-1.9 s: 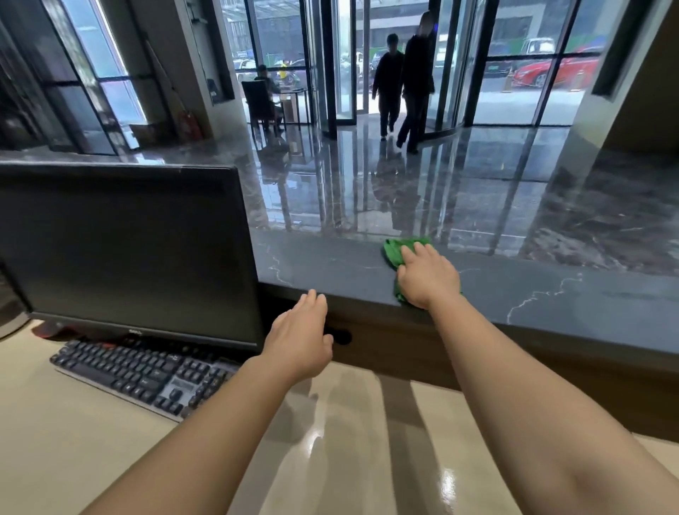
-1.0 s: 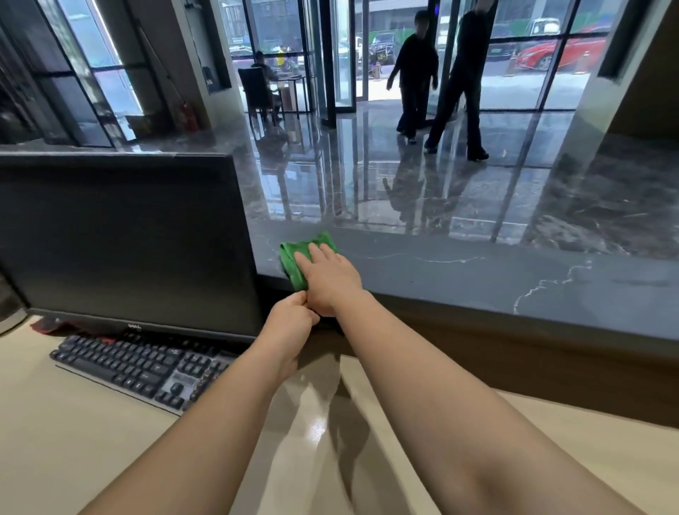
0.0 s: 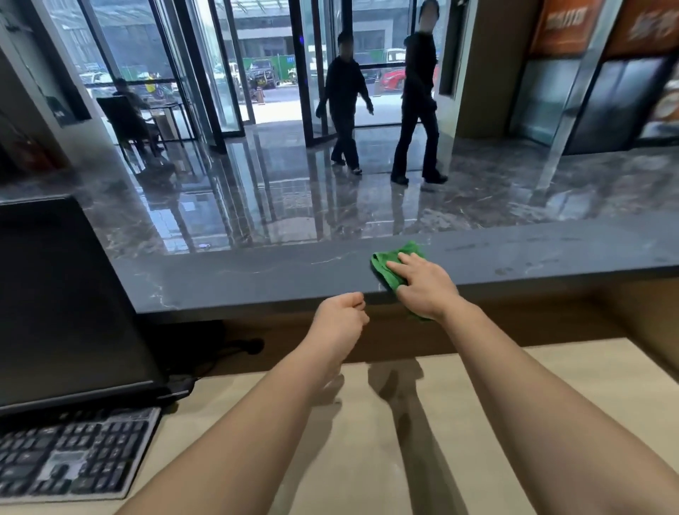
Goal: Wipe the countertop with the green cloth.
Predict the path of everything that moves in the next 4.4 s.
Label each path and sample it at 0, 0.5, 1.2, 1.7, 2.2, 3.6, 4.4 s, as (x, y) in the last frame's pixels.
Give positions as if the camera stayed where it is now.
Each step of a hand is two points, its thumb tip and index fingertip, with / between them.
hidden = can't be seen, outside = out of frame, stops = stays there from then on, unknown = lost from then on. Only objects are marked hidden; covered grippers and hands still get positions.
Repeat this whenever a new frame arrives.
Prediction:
green cloth: (399, 270) (332, 271) (527, 253) (540, 251) (394, 250) (582, 242) (660, 250)
left hand: (363, 318)/(359, 293) (313, 302)/(316, 278) (459, 278)/(444, 257) (460, 285)/(444, 263) (405, 280)/(397, 262) (553, 286)/(540, 263) (545, 287)/(538, 262)
right hand: (399, 283)/(386, 255) (311, 279)/(311, 257) (527, 255)/(514, 237) (526, 252)/(514, 238) (383, 256)/(368, 238) (574, 246)/(558, 224) (651, 250)/(639, 236)

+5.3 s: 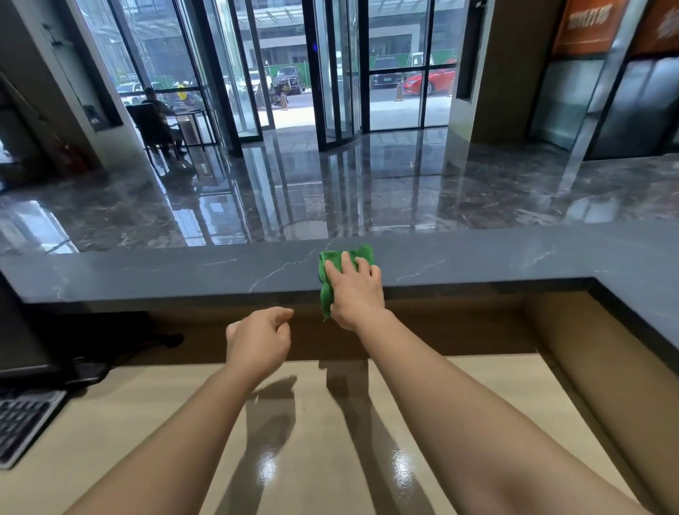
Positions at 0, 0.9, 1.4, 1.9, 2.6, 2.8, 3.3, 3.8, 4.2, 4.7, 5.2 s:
green cloth: (345, 275) (506, 271) (591, 272) (599, 279) (649, 316) (640, 312) (607, 265) (572, 249) (630, 234) (604, 247) outside
left hand: (282, 316)/(291, 305) (449, 303)/(453, 284) (501, 308)/(502, 291) (528, 302)/(529, 282) (663, 385)/(642, 347) outside/(662, 340) (669, 301)/(640, 276) (668, 300)/(636, 289) (675, 298)/(632, 283) (677, 300)/(632, 285) outside
right hand: (333, 305)/(329, 256) (513, 292)/(497, 247) (592, 268)/(601, 272) (605, 277)/(607, 282) (669, 310)/(650, 310) (663, 307)/(638, 306) (635, 266)/(584, 245) (572, 244)/(550, 227) (630, 228)/(612, 213) (593, 253)/(570, 231) outside/(666, 206)

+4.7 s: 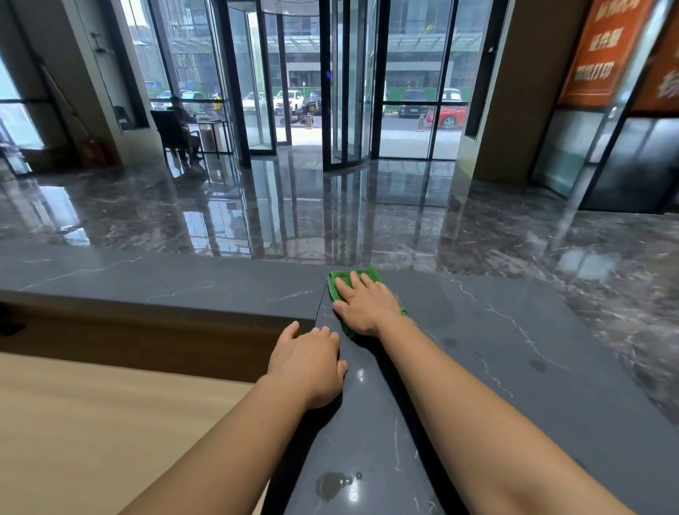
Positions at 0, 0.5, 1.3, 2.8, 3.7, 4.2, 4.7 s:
green cloth: (359, 294) (461, 285) (410, 306) (385, 312) (495, 366) (496, 363) (612, 390)
left hand: (346, 353)/(337, 333) (369, 349)/(375, 337) (368, 353)/(381, 326) (323, 374)/(347, 366) (427, 443)/(408, 375) (420, 439)/(402, 374) (421, 437)/(394, 366)
right hand: (337, 298)/(338, 274) (458, 281)/(457, 262) (390, 306)/(391, 280) (382, 316)/(380, 289) (467, 367)/(476, 334) (498, 373)/(486, 340) (599, 403)/(592, 362)

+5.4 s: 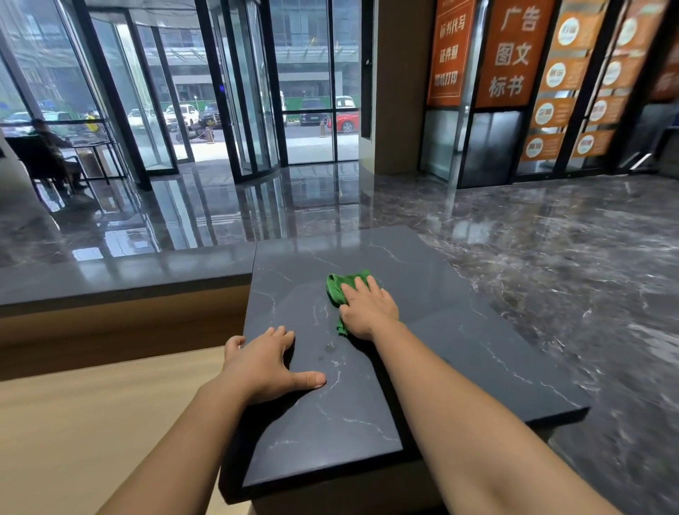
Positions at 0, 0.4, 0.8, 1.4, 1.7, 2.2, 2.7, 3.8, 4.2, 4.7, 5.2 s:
green cloth: (351, 296) (448, 288) (424, 299) (370, 312) (446, 299) (382, 333) (481, 324) (484, 351) (511, 370) (418, 375) (461, 329)
left hand: (329, 376)/(297, 339) (327, 375)/(296, 340) (327, 373)/(296, 340) (328, 372)/(292, 339) (327, 371)/(294, 341) (329, 371)/(295, 340) (327, 371)/(292, 335) (342, 406)/(312, 346) (343, 408)/(314, 349) (351, 429)/(312, 357) (340, 380)/(309, 367)
right hand: (347, 303)/(345, 281) (447, 295)/(448, 274) (406, 305)/(411, 282) (364, 316)/(359, 293) (444, 303)/(442, 283) (366, 339)/(368, 304) (482, 326)/(473, 301) (488, 355)/(475, 323) (490, 370)/(492, 341) (417, 379)/(411, 344) (450, 332)/(454, 301)

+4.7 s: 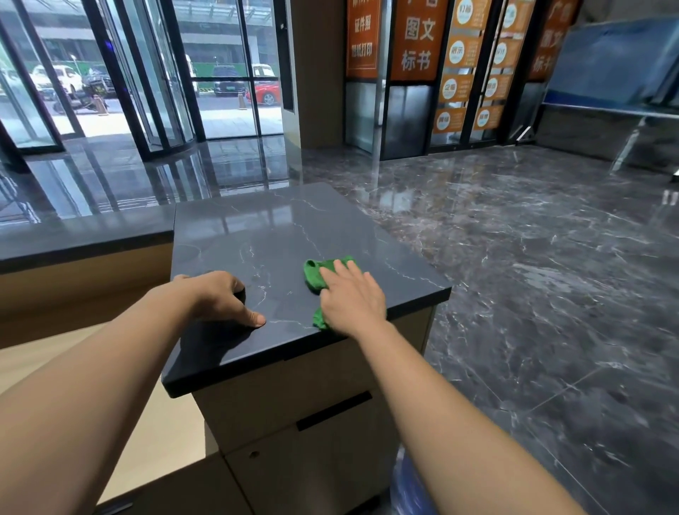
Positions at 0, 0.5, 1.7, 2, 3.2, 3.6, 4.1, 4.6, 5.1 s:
green cloth: (330, 286) (366, 252) (175, 238) (248, 215) (249, 241) (274, 239) (168, 276) (292, 245) (244, 277)
left hand: (273, 320)/(240, 289) (264, 296)/(237, 294) (149, 253)/(162, 260) (149, 254)/(165, 265) (141, 271)/(165, 280) (172, 328)/(181, 277) (172, 338)/(168, 293) (169, 351)/(158, 299) (164, 363)/(159, 313)
right hand: (329, 286)/(324, 264) (357, 255)/(360, 232) (174, 237)/(161, 226) (247, 215)/(241, 205) (245, 243)/(246, 228) (258, 242)/(265, 224) (158, 281)/(153, 259) (291, 248)/(288, 230) (225, 281)/(234, 249)

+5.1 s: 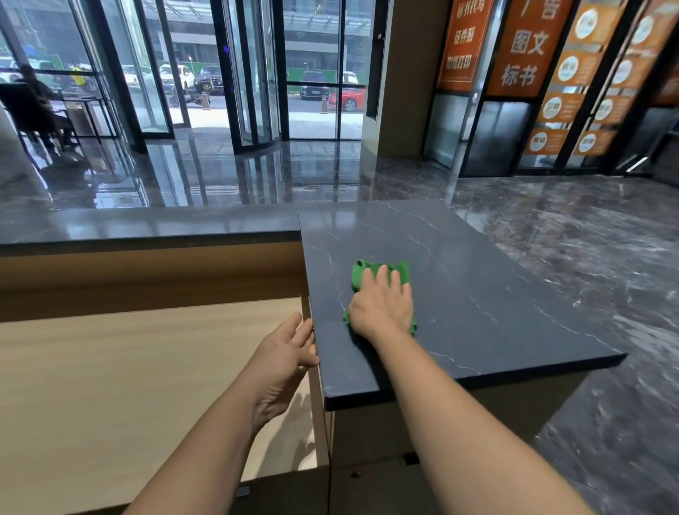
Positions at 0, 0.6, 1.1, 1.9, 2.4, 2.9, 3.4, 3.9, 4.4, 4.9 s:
green cloth: (381, 293) (388, 298) (450, 307) (448, 323) (444, 340) (326, 362) (328, 335) (316, 269) (312, 251) (325, 307)
left hand: (312, 369)/(302, 315) (313, 372)/(325, 329) (311, 330)/(327, 328) (274, 330)/(292, 341) (273, 354)/(290, 358) (281, 371)/(317, 357) (267, 299)/(320, 322) (273, 227)/(311, 256) (285, 215)/(304, 234) (290, 261)/(324, 284)
right hand: (365, 294)/(372, 263) (392, 302)/(382, 276) (434, 309)/(438, 287) (457, 329)/(441, 299) (429, 344)/(427, 317) (306, 395)/(297, 346) (295, 356)/(293, 313) (290, 279)/(288, 252) (295, 264)/(291, 233) (299, 329)/(294, 282)

